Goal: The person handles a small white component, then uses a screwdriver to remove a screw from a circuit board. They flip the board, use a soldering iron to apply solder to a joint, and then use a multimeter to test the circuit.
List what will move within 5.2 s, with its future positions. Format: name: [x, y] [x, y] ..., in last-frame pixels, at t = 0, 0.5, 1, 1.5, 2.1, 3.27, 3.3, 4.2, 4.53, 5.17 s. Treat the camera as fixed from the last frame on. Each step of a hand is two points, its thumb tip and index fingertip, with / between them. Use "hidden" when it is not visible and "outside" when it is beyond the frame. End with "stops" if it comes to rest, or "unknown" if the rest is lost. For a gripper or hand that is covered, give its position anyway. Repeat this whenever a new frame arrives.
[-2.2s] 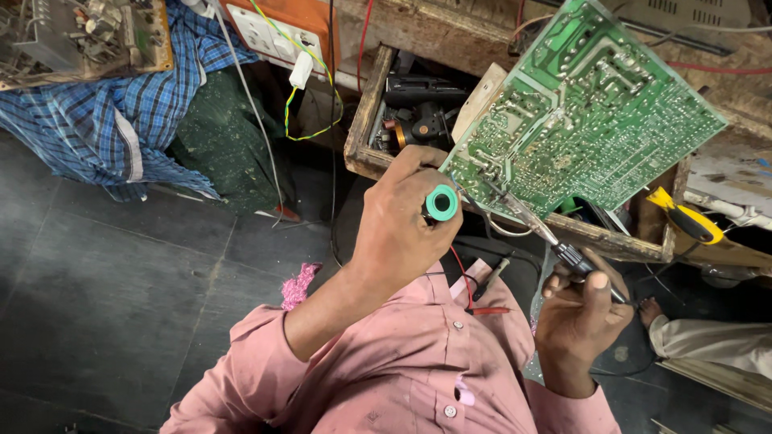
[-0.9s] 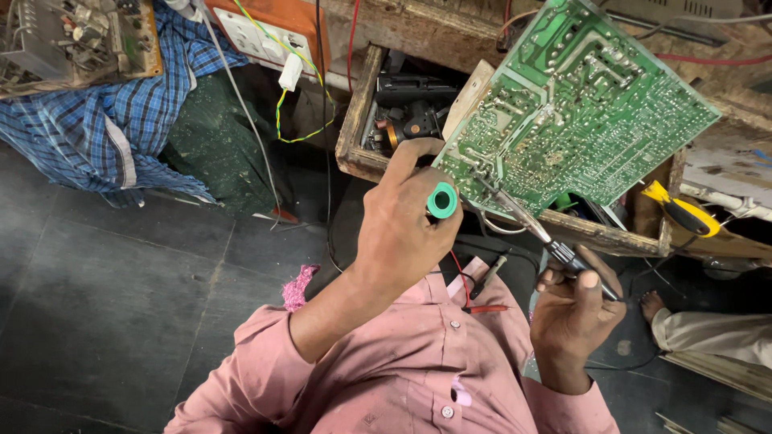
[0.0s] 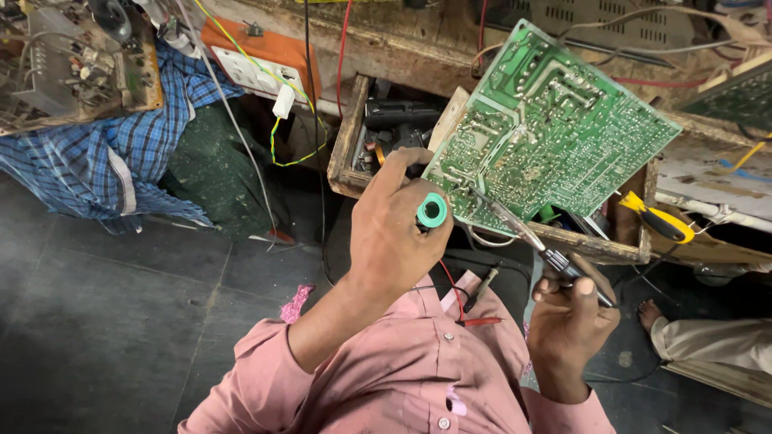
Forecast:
green solder wire spool: [432, 211] [437, 209] [444, 208] [444, 207] [437, 210] [432, 212] [432, 212] [438, 213] [445, 211] [448, 208]
left hand: [446, 205]/[438, 196] [451, 206]/[442, 197] [455, 207]/[448, 197] [455, 205]/[448, 194] [450, 206]/[442, 198] [447, 206]/[441, 196] [447, 206]/[441, 196] [451, 206]/[447, 198] [456, 205]/[454, 194] [462, 205]/[455, 194]

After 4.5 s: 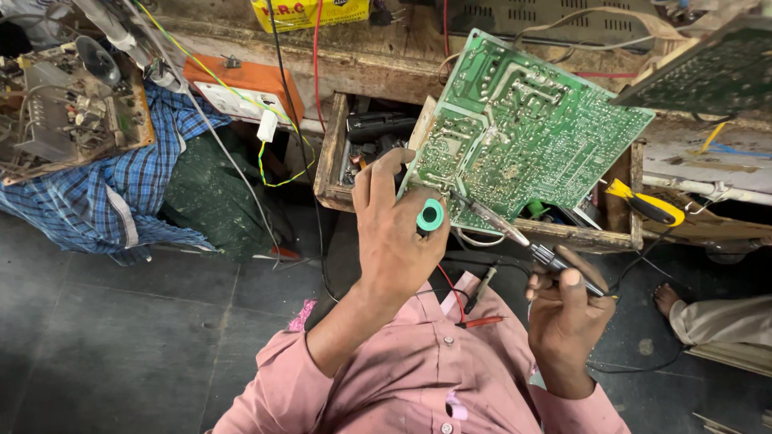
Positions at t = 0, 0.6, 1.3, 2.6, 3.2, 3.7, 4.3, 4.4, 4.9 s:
soldering iron with black handle: [537, 251] [536, 250] [536, 252] [525, 276] [543, 268] [528, 269] [521, 265] stops
green solder wire spool: [429, 216] [432, 213] [433, 216] [477, 314] [434, 271] [405, 232] [410, 230] stops
left hand: [440, 209]/[436, 199] [445, 208]/[438, 199] [446, 210]/[439, 200] [502, 328]/[498, 314] [452, 276]/[448, 265] [419, 232]/[414, 220] [424, 229]/[417, 217] stops
right hand: [572, 273]/[563, 250] [570, 272]/[560, 249] [568, 274]/[560, 251] [515, 327]/[544, 299] [561, 319]/[567, 279] [552, 303]/[549, 278] [549, 296]/[544, 271] [550, 296]/[545, 270] [553, 288]/[547, 269]

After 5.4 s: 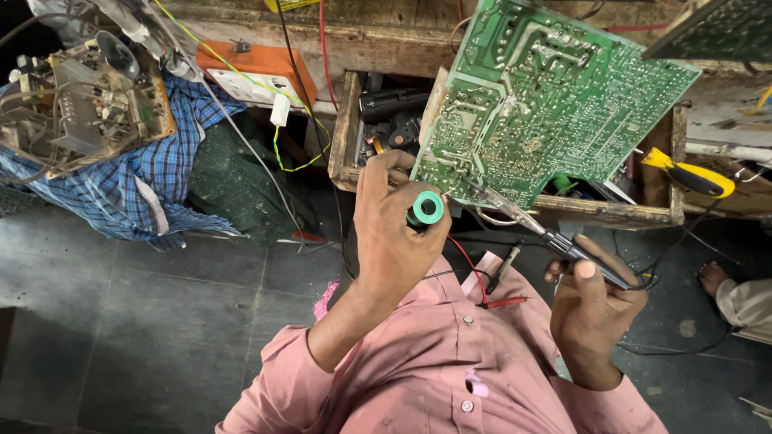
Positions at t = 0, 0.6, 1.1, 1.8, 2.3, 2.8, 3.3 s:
soldering iron with black handle: [552, 237] [553, 236] [552, 235] [551, 236] [552, 236] [557, 239] [650, 253]
green solder wire spool: [427, 209] [430, 204] [432, 202] [434, 201] [435, 200] [426, 205] [338, 162]
left hand: [440, 205]/[432, 195] [443, 202]/[433, 191] [445, 202]/[436, 190] [448, 202]/[437, 189] [449, 201]/[438, 188] [442, 202]/[433, 191] [369, 162]/[348, 141]
right hand: [587, 266]/[580, 244] [588, 264]/[580, 241] [588, 263]/[580, 241] [586, 263]/[580, 242] [585, 265]/[581, 243] [590, 267]/[585, 244] [719, 289]/[702, 263]

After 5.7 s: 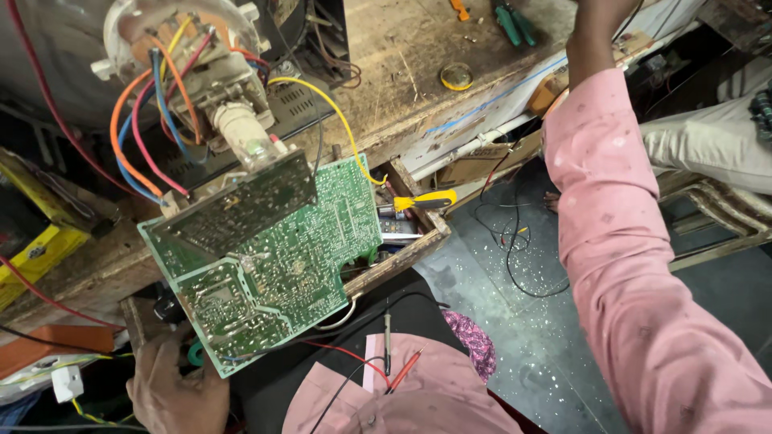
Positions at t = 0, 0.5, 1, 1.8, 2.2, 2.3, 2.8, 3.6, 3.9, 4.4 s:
left hand: [213, 338]/[190, 333] [215, 342]/[190, 341] [215, 340]/[188, 345] [219, 337]/[190, 348] [217, 339]/[188, 349] [216, 339]/[189, 351] [219, 335]/[188, 350] [218, 338]/[190, 346] stops

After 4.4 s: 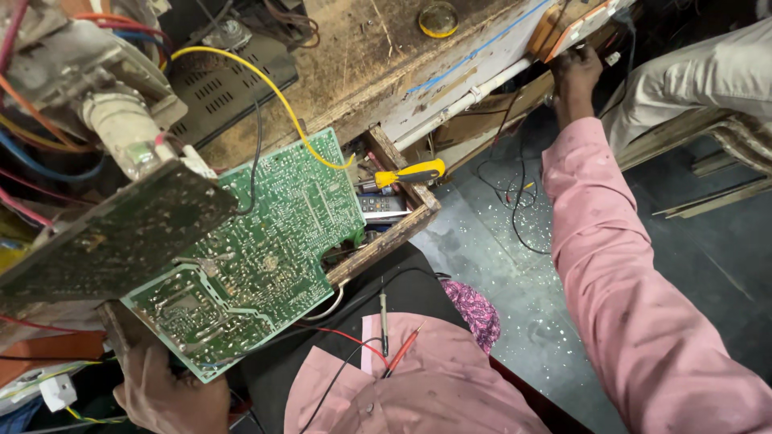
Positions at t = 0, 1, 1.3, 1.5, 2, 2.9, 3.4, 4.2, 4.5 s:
red multimeter probe: [403, 351] [403, 351] [403, 351] [403, 351] [403, 351] [403, 351] [390, 368] [349, 420] outside
black multimeter probe: [384, 322] [384, 322] [384, 322] [384, 322] [384, 322] [398, 334] [412, 349] [387, 403] [389, 396]
left hand: [208, 335]/[181, 341] [208, 331]/[182, 346] [204, 331]/[181, 339] [198, 336]/[170, 330] [75, 388]/[74, 381] [273, 398]/[263, 398] [378, 369]/[368, 363] [342, 399]/[329, 368] [283, 392]/[253, 384]
right hand: [569, 31]/[571, 23] [579, 30]/[579, 25] [571, 42]/[559, 46] [544, 73]/[543, 72] unknown

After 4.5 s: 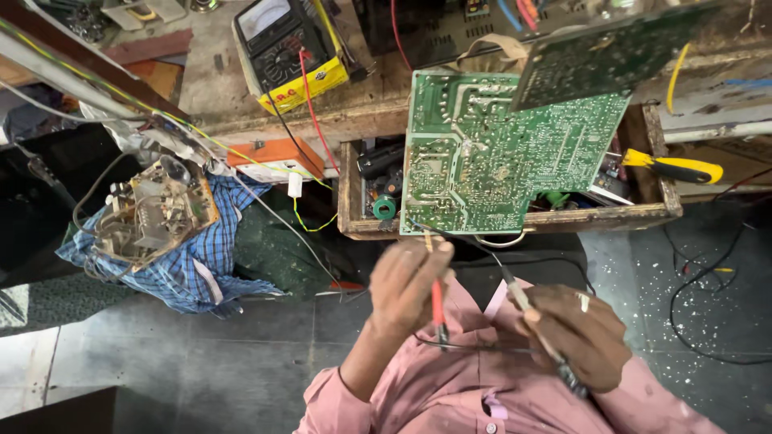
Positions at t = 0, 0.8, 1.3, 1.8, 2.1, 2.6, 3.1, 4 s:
red multimeter probe: [437, 301] [430, 243] stops
black multimeter probe: [539, 330] [516, 246] [515, 246] [513, 239] [516, 242] [519, 239] [514, 237] [520, 238]
left hand: [456, 269]/[450, 246] [454, 221]/[450, 205] [456, 218]/[452, 202] [457, 213]/[453, 197] [454, 217]/[453, 202] stops
right hand: [519, 317]/[526, 306] [481, 219]/[485, 204] [479, 218]/[481, 204] [482, 212]/[482, 200] [483, 214]/[484, 201] stops

